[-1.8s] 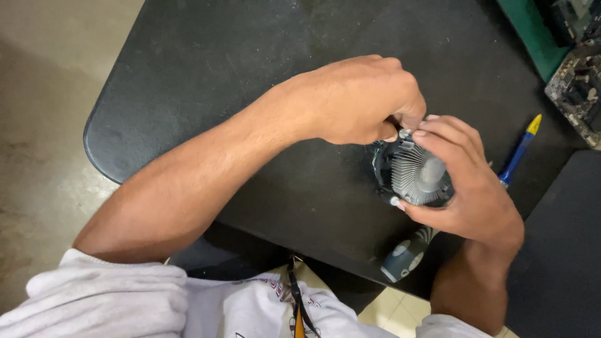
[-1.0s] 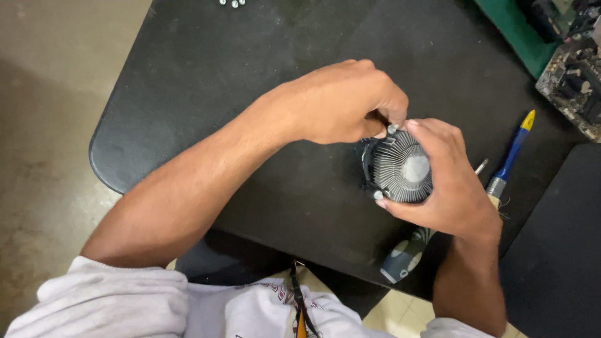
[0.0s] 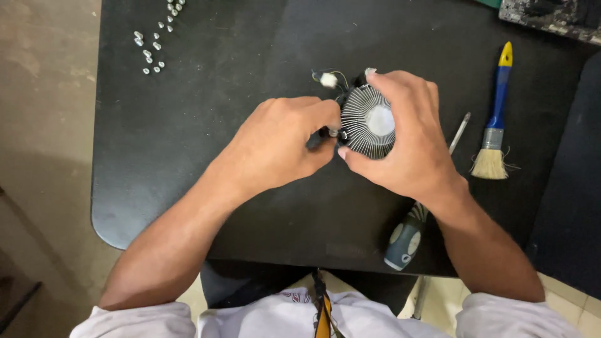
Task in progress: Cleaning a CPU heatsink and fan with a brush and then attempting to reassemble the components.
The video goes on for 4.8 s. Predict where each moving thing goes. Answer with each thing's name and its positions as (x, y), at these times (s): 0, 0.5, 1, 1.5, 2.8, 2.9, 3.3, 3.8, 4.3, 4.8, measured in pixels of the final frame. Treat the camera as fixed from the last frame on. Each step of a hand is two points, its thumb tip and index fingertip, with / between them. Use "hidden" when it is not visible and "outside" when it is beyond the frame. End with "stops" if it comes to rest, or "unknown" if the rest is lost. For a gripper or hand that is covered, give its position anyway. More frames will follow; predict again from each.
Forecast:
round finned aluminum heatsink: (374, 121) (371, 124) (371, 123) (375, 122) (372, 121) (375, 131) (380, 104) (376, 120) (363, 130) (364, 135)
black CPU fan with push pins and cable: (341, 117) (340, 118) (340, 117) (340, 115) (357, 174) (357, 174) (357, 174) (329, 135) (313, 140) (310, 151)
left hand: (322, 143)/(323, 136) (319, 140)/(322, 137) (323, 141)/(327, 134) (325, 140)/(330, 132) (349, 118)/(334, 136) (355, 130)/(343, 141) (345, 108)/(334, 117) (302, 78)/(312, 63) (317, 111)/(330, 104) (319, 121)/(330, 118)
right hand: (343, 149)/(371, 77) (339, 147)/(375, 79) (341, 159)/(360, 82) (344, 149)/(367, 80) (339, 185)/(395, 96) (339, 178)/(383, 99) (362, 173)/(437, 59) (353, 161)/(378, 73) (348, 171)/(351, 91) (365, 173)/(347, 107)

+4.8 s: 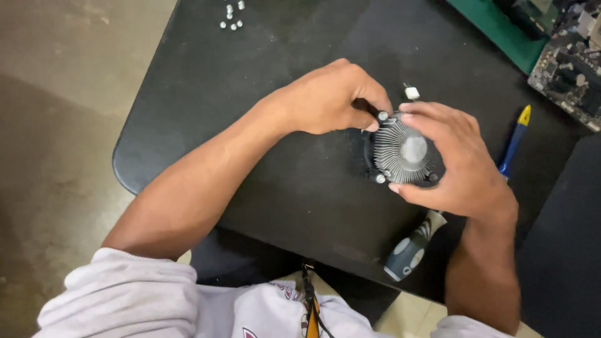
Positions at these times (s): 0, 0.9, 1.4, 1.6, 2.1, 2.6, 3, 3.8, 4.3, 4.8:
round finned aluminum heatsink: (408, 149) (401, 152) (391, 161) (390, 166) (395, 176) (395, 166) (392, 164) stops
black CPU fan with push pins and cable: (372, 147) (372, 137) (361, 149) (358, 156) (358, 158) (361, 150) (362, 149) (376, 138) (370, 139) (367, 140)
left hand: (373, 125)/(384, 125) (375, 112)/(403, 105) (366, 127)/(383, 126) (364, 135)/(377, 131) (368, 135)/(386, 135) (371, 127)/(391, 126) (368, 126)/(382, 126) (351, 172)/(353, 164) (347, 173)/(349, 167) (346, 176)/(349, 171)
right hand: (396, 185)/(403, 119) (374, 180)/(405, 112) (370, 188)/(389, 123) (359, 214)/(392, 122) (364, 200)/(398, 134) (360, 193)/(401, 127) (361, 194)/(393, 123) (361, 179)/(393, 123) (356, 180)/(396, 124) (353, 184)/(394, 134)

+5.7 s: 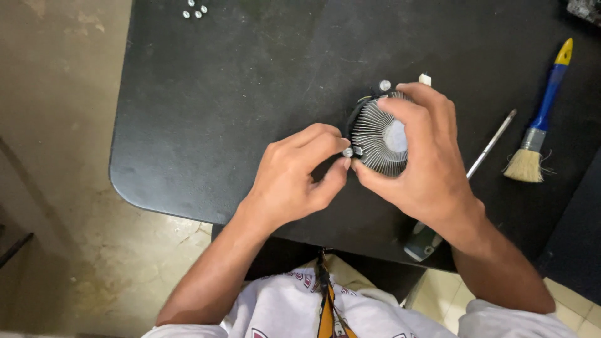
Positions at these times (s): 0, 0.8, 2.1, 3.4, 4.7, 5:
round finned aluminum heatsink: (390, 137) (385, 138) (350, 134) (347, 133) stops
black CPU fan with push pins and cable: (353, 119) (352, 118) (377, 128) (379, 138) (361, 172) (364, 160)
left hand: (340, 158)/(344, 150) (343, 156)/(341, 155) (381, 174)/(389, 98) (368, 164)/(387, 119) (345, 177)/(385, 112) (352, 170)/(379, 107)
right hand: (358, 157)/(384, 102) (353, 157)/(381, 100) (388, 144)/(383, 131) (378, 151)/(383, 133) (402, 152)/(397, 134) (360, 173)/(380, 172)

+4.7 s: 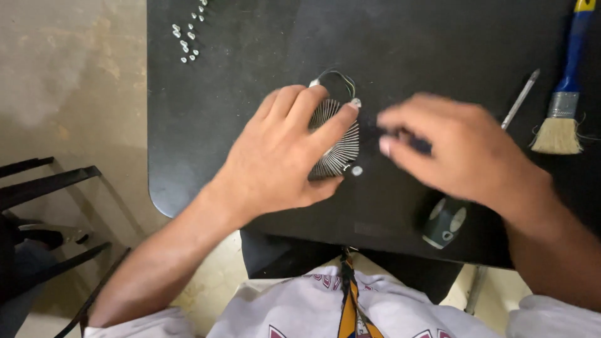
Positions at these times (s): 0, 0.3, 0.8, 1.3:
black CPU fan with push pins and cable: (346, 169) (355, 157) (354, 154) (355, 145)
left hand: (337, 176)/(351, 109) (344, 168)/(349, 105) (346, 158)/(338, 110) (348, 170)/(338, 93)
right hand: (387, 144)/(380, 127) (357, 169)/(378, 166) (364, 159)/(368, 155) (364, 153)/(365, 143)

